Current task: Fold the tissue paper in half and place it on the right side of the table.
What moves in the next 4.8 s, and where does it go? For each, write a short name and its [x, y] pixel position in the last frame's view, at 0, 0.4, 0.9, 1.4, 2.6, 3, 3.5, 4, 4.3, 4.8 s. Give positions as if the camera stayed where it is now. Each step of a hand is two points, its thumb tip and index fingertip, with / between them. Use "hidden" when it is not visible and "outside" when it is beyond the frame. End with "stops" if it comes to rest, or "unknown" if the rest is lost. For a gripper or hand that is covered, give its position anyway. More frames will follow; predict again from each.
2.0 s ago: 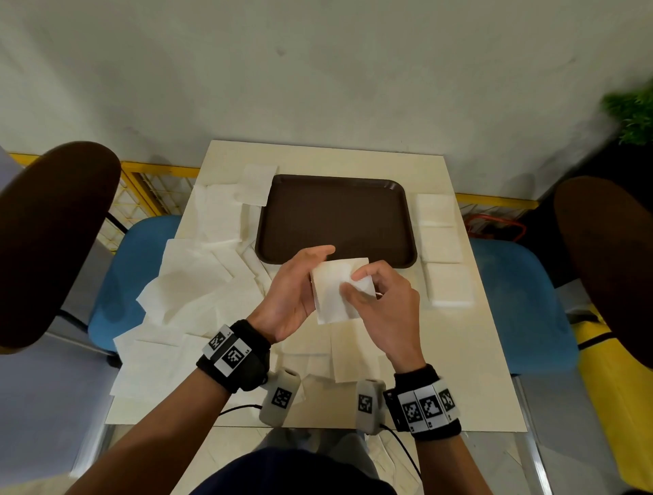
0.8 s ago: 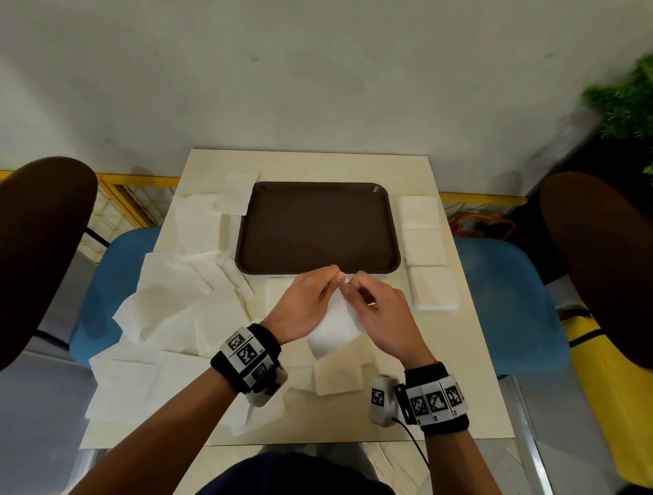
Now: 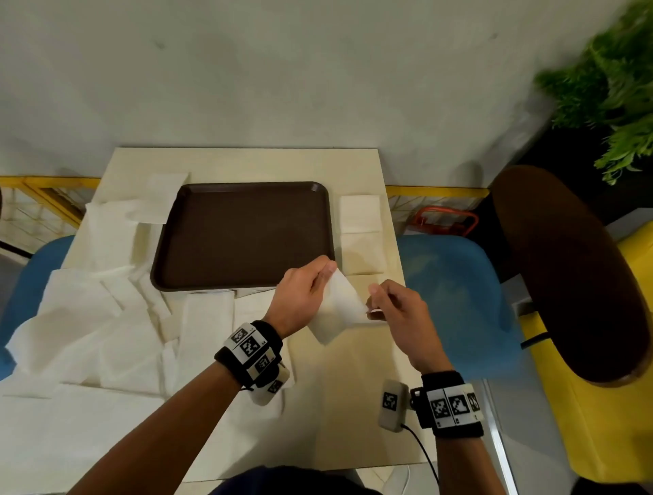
white tissue paper: [338, 307] [360, 294] [367, 293] [364, 297] [377, 291] stops
white tissue paper: [260, 327] [260, 327] [260, 327] [260, 327] [260, 327] [253, 362] [244, 375] [223, 318] [205, 326] [205, 323]
left hand: [331, 264]/[324, 282] [352, 259]/[343, 279] [355, 288]/[347, 277] [358, 304]/[353, 282] [204, 369]/[206, 350] [222, 401]/[237, 365] [220, 356]/[228, 356] [188, 312]/[171, 320] [175, 304]/[152, 311] [160, 294]/[143, 278]
right hand: [374, 286]/[375, 308] [377, 283]/[387, 286] [386, 273]/[389, 278] [383, 279]/[388, 281] [248, 354]/[277, 342] [250, 355]/[280, 346] [257, 334]/[260, 349] [214, 335]/[239, 306] [156, 375]/[219, 289] [203, 317]/[205, 311]

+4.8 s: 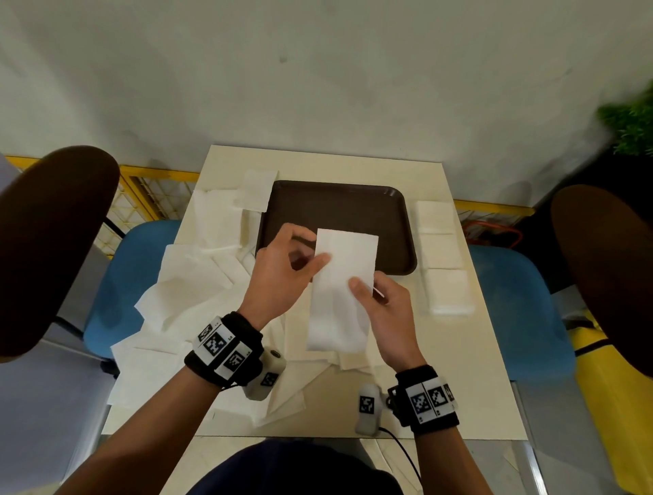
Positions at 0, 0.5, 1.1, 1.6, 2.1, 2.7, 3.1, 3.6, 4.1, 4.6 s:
white tissue paper: [342, 290] [346, 281] [350, 297] [339, 280] [339, 276] [349, 293] [373, 317] [420, 306] [451, 300] [470, 274]
left hand: [330, 257]/[314, 242] [326, 268]/[327, 263] [323, 273]/[327, 265] [315, 256]/[335, 258] [311, 258]/[333, 255] [346, 270]/[333, 283] [372, 272]/[359, 291] [422, 264]/[410, 277] [452, 263]/[443, 272] [446, 249]/[445, 261]
right hand: [356, 280]/[353, 277] [364, 281]/[383, 266] [358, 281]/[363, 258] [341, 279]/[350, 265] [332, 279]/[348, 263] [354, 272]/[366, 260] [375, 276]/[387, 287] [424, 274]/[426, 290] [452, 273]/[454, 283] [477, 272]/[491, 267]

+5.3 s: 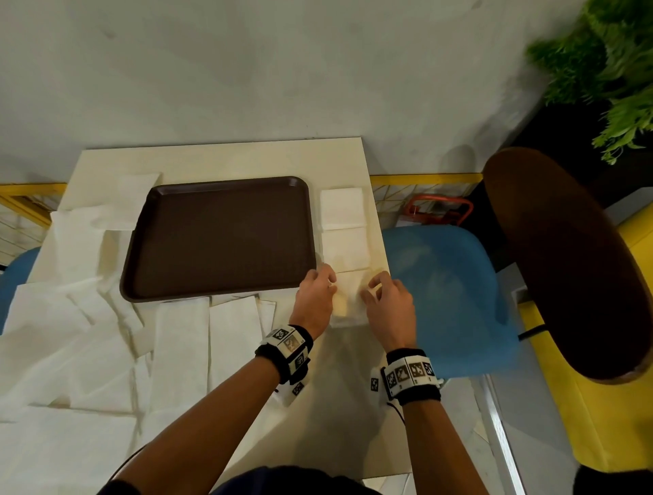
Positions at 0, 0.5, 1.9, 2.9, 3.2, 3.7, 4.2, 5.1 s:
white tissue paper: [235, 337] [235, 337] [170, 346] [138, 313] [140, 313] [137, 319] [148, 338] [233, 331]
left hand: [328, 287]/[334, 284] [284, 302]/[285, 294] [128, 338]/[117, 308] [110, 320]/[137, 306] [99, 310]/[134, 303] [68, 290]/[133, 295] [126, 338]/[145, 318] [233, 293]/[239, 294]
right hand: [366, 290]/[370, 289] [322, 295]/[330, 290] [172, 329]/[182, 327] [139, 311]/[125, 300] [137, 315]/[134, 302] [135, 326]/[134, 308] [170, 307]/[172, 297] [243, 282]/[253, 297]

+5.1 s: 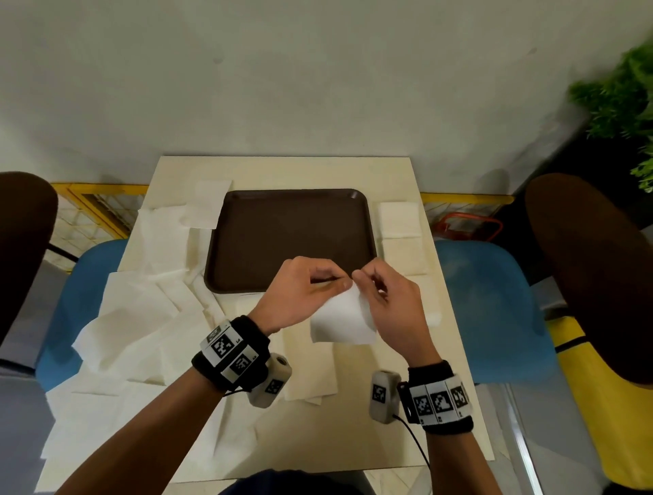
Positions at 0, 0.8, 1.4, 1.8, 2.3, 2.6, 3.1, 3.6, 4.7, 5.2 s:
white tissue paper: [343, 315] [407, 254] stops
white tissue paper: [310, 357] [310, 357] [310, 357] [310, 357] [310, 357] [306, 347] [299, 322] [287, 299] [275, 300] [279, 306]
left hand: [349, 282]/[352, 284] [396, 251]/[382, 241] [386, 257]/[390, 249] [374, 262]/[373, 255] [292, 312]/[290, 296] [292, 308]/[292, 303] [285, 292]/[278, 279] [254, 293]/[274, 273] [253, 294]/[279, 290] [262, 273]/[287, 287]
right hand: [357, 273]/[363, 287] [433, 255]/[437, 255] [428, 260]/[422, 256] [407, 251]/[406, 250] [314, 324]/[329, 307] [315, 326]/[328, 307] [312, 309]/[319, 314] [290, 316]/[294, 298] [284, 288]/[296, 301] [284, 292]/[308, 309]

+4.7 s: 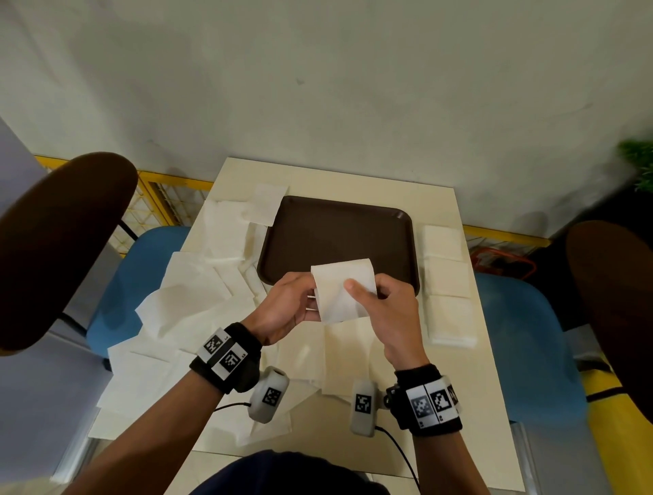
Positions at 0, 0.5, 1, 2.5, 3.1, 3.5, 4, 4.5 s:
white tissue paper: [343, 290] [347, 294] [368, 306] [465, 281] [461, 271] [452, 275] [447, 276] [447, 276]
left hand: [321, 282]/[345, 283] [335, 263]/[351, 281] [363, 282]/[357, 294] [442, 245]/[435, 268] [442, 265]/[437, 254] [438, 276]/[435, 264] [377, 291]/[378, 289] [326, 339]/[322, 323]
right hand: [350, 281]/[357, 295] [350, 285]/[366, 304] [371, 283]/[375, 286] [482, 266]/[482, 280] [473, 272]/[476, 271] [467, 275]/[466, 273] [431, 284]/[432, 286] [356, 329]/[373, 322]

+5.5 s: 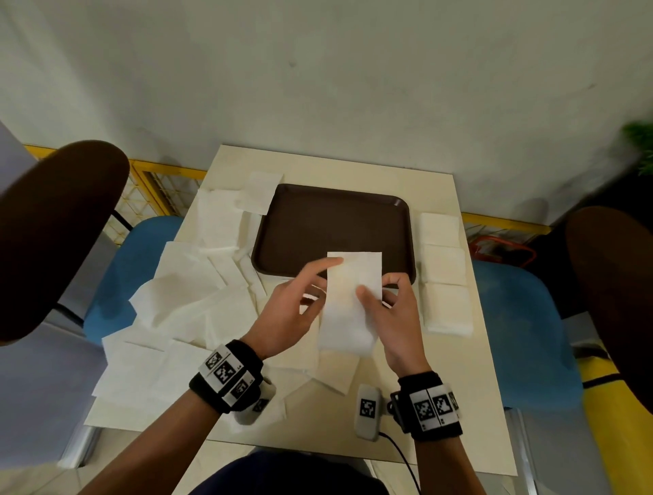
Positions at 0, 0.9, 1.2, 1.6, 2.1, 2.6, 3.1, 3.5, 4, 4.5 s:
white tissue paper: [350, 302] [342, 277] [342, 278] [339, 276] [345, 277] [363, 312] [401, 296] [446, 273] [451, 260] [446, 264]
left hand: [324, 299]/[337, 260] [322, 265]/[346, 264] [313, 270]/[340, 266] [309, 250]/[339, 258] [325, 252]/[342, 265] [361, 275]/[355, 287] [397, 255]/[387, 268] [430, 239]/[425, 251] [432, 257]/[433, 249] [432, 266]/[429, 252]
right hand: [359, 287]/[378, 283] [352, 271]/[364, 262] [347, 275]/[365, 259] [338, 277]/[362, 256] [340, 285]/[368, 259] [368, 279]/[375, 289] [429, 282]/[426, 294] [457, 273]/[473, 279] [464, 262]/[468, 261] [462, 267]/[461, 261]

